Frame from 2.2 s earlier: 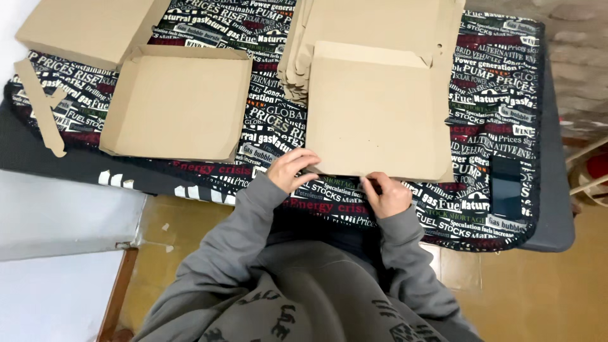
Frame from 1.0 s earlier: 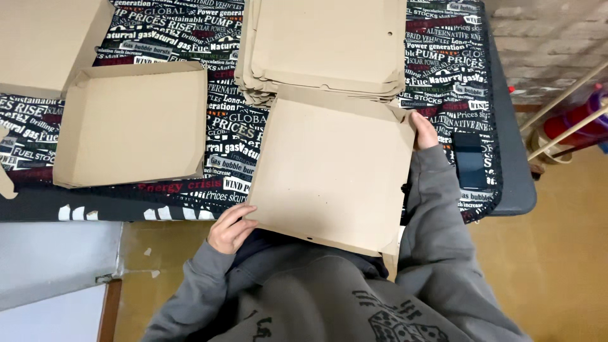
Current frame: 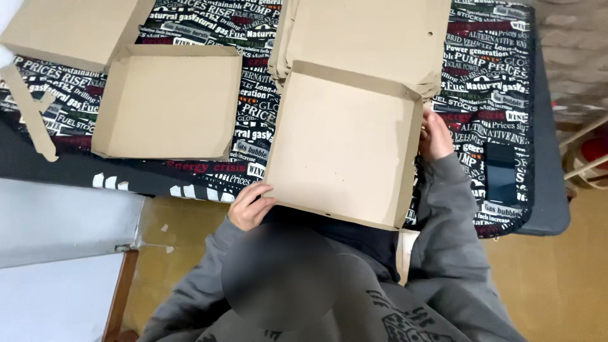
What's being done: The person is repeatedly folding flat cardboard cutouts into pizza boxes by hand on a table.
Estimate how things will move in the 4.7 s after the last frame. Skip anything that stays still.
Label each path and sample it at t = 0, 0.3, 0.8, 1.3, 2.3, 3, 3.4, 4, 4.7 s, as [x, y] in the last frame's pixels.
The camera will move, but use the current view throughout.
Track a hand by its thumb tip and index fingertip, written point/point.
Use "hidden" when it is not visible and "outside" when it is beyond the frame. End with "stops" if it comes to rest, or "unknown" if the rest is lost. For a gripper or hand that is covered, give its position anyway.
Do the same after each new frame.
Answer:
cardboard pizza box base: [344, 145] [349, 148] [339, 165] [340, 164] [340, 164] hidden hidden hidden hidden
cardboard pizza box lid: [169, 103] [169, 103] [169, 103] [167, 102] [391, 158] [341, 171] [346, 176] [341, 184] [335, 195]
left hand: [275, 201]/[275, 200] [284, 205]/[280, 204] [279, 217]/[270, 192] [229, 142]/[220, 144] [295, 219]/[291, 188] [274, 217]/[260, 200] [277, 224]/[270, 196] [277, 118]/[271, 120] [275, 133]/[281, 129]
right hand: [431, 111]/[423, 106] [408, 146]/[416, 124] [401, 153]/[410, 141] [429, 167]/[434, 156] [434, 228]/[436, 219] [393, 223]/[407, 212] [394, 233]/[412, 215] [389, 236]/[402, 218] [393, 237]/[404, 215]

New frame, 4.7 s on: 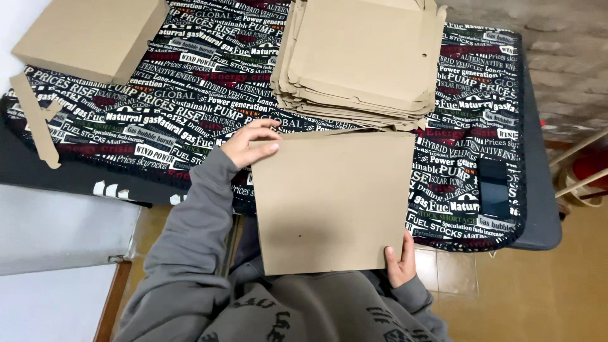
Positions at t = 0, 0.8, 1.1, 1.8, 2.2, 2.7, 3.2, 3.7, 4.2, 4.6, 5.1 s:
cardboard pizza box lid: [333, 204] [330, 201] [326, 204] [325, 215] [326, 212] [329, 213] [328, 211] [341, 175] [308, 147] [151, 47] [91, 21]
left hand: [275, 143]/[281, 140] [278, 142]/[273, 133] [276, 139]/[274, 120] [276, 140]/[279, 140] [277, 141]/[280, 142] [281, 143]/[285, 142] [277, 147]/[285, 141] [274, 210]/[265, 173] [223, 171]/[221, 149] [126, 116]/[112, 110] [131, 60]/[99, 76]
right hand: [390, 248]/[400, 227] [390, 245]/[401, 227] [388, 244]/[389, 231] [394, 199]/[395, 176] [395, 162]/[402, 161] [392, 157]/[393, 170] [391, 148]/[397, 129] [427, 138]/[423, 134] [407, 103]/[401, 99] [388, 149]/[388, 136] [392, 168]/[395, 159]

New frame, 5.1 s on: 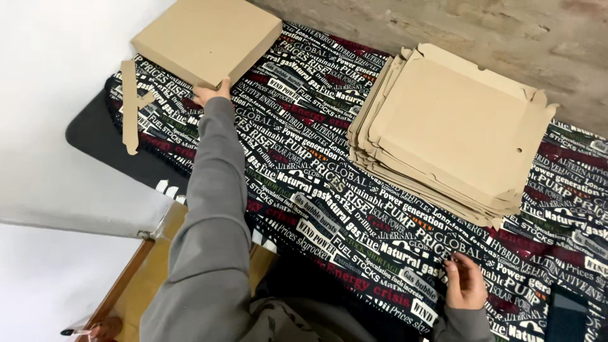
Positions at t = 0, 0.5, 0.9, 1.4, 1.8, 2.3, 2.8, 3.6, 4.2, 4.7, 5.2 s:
cardboard pizza box lid: [209, 40] [210, 8] [258, 188] stops
cardboard pizza box lid with side hole: [458, 127] [458, 127] [458, 127] [457, 126] [457, 161] [431, 182] [424, 190] [395, 207] [416, 213] [404, 210] [376, 190]
left hand: [228, 77]/[196, 84] [223, 54]/[197, 71] [310, 65]/[298, 43] [381, 131]/[381, 133] [382, 184]/[386, 186] [360, 228]/[362, 227] [346, 222]/[347, 219] [345, 298]/[344, 297] [357, 290]/[353, 289] [332, 262]/[329, 259] [365, 300]/[368, 282]
right hand: [452, 265]/[458, 254] [444, 264]/[447, 253] [439, 263]/[443, 253] [439, 262]/[444, 252] [448, 257]/[495, 253] [433, 246]/[446, 249] [406, 274]/[415, 266] [387, 297]/[385, 287] [386, 288]/[389, 288] [381, 306]/[384, 293] [413, 289]/[409, 279]

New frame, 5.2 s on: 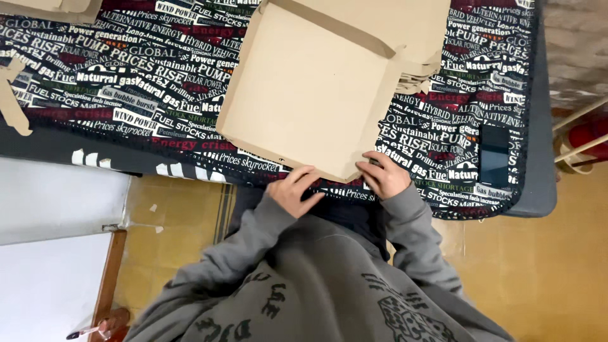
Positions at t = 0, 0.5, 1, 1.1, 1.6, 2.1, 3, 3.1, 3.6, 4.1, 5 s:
cardboard pizza box lid with side hole: [309, 90] [312, 88] [338, 88] [330, 87] [283, 109] [292, 121] [380, 68] [374, 78] [368, 95] [370, 97] [135, 74]
left hand: [322, 190]/[319, 174] [335, 188]/[331, 189] [323, 185]/[317, 172] [308, 183]/[304, 176] [208, 158]/[204, 155] [319, 208]/[312, 194] [323, 191]/[310, 161] [316, 169]/[310, 160] [313, 171]/[312, 171] [321, 176]/[325, 158] [210, 134]/[196, 123]
right hand: [365, 169]/[359, 161] [349, 168]/[349, 165] [326, 185]/[324, 176] [325, 188]/[323, 175] [377, 163]/[372, 150] [348, 173]/[348, 161] [371, 181]/[378, 172] [355, 177]/[363, 164] [349, 169]/[354, 167] [344, 175]/[347, 167] [352, 171]/[366, 151]

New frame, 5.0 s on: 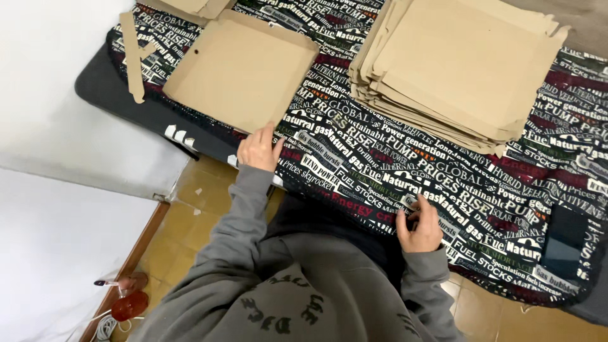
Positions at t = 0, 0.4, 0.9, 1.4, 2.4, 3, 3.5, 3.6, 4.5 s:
cardboard pizza box base: [465, 62] [469, 67] [473, 65] [419, 134] [422, 133] [375, 124] [386, 126] [411, 127] [438, 133]
left hand: [282, 138]/[274, 127] [382, 88]/[386, 79] [374, 86]/[398, 85] [343, 186]/[344, 183] [343, 184]/[343, 183] [289, 153]/[289, 134] [367, 224]/[357, 216] [368, 223]/[354, 216] [360, 202]/[359, 201]
right hand: [402, 209]/[422, 193] [399, 210]/[404, 201] [402, 211]/[408, 200] [405, 200]/[414, 195] [397, 201]/[403, 201] [427, 216]/[431, 206] [397, 206]/[393, 200] [404, 210]/[403, 203] [378, 208]/[383, 205]

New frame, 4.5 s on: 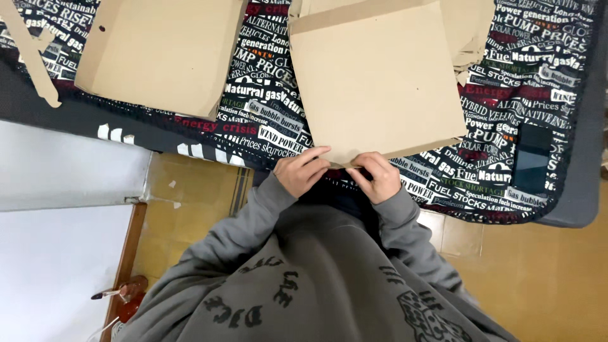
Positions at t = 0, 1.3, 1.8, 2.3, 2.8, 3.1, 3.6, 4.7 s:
cardboard pizza box lid with side hole: [160, 49] [160, 49] [160, 49] [167, 40] [340, 60] [486, 82] [398, 104] [379, 110]
cardboard pizza box base: [376, 81] [333, 76] [378, 99] [390, 107] [341, 95] stops
left hand: [325, 166]/[325, 165] [361, 169]/[360, 169] [256, 125]/[226, 95] [223, 101]/[216, 98] [291, 181]/[288, 172] [327, 175]/[341, 158] [302, 169]/[296, 150] [292, 156]/[270, 127]
right hand: [346, 167]/[351, 163] [388, 150]/[403, 122] [426, 155]/[429, 136] [404, 165]/[426, 140] [444, 176]/[439, 152] [496, 199]/[474, 168] [431, 192]/[452, 171] [390, 202]/[428, 165]

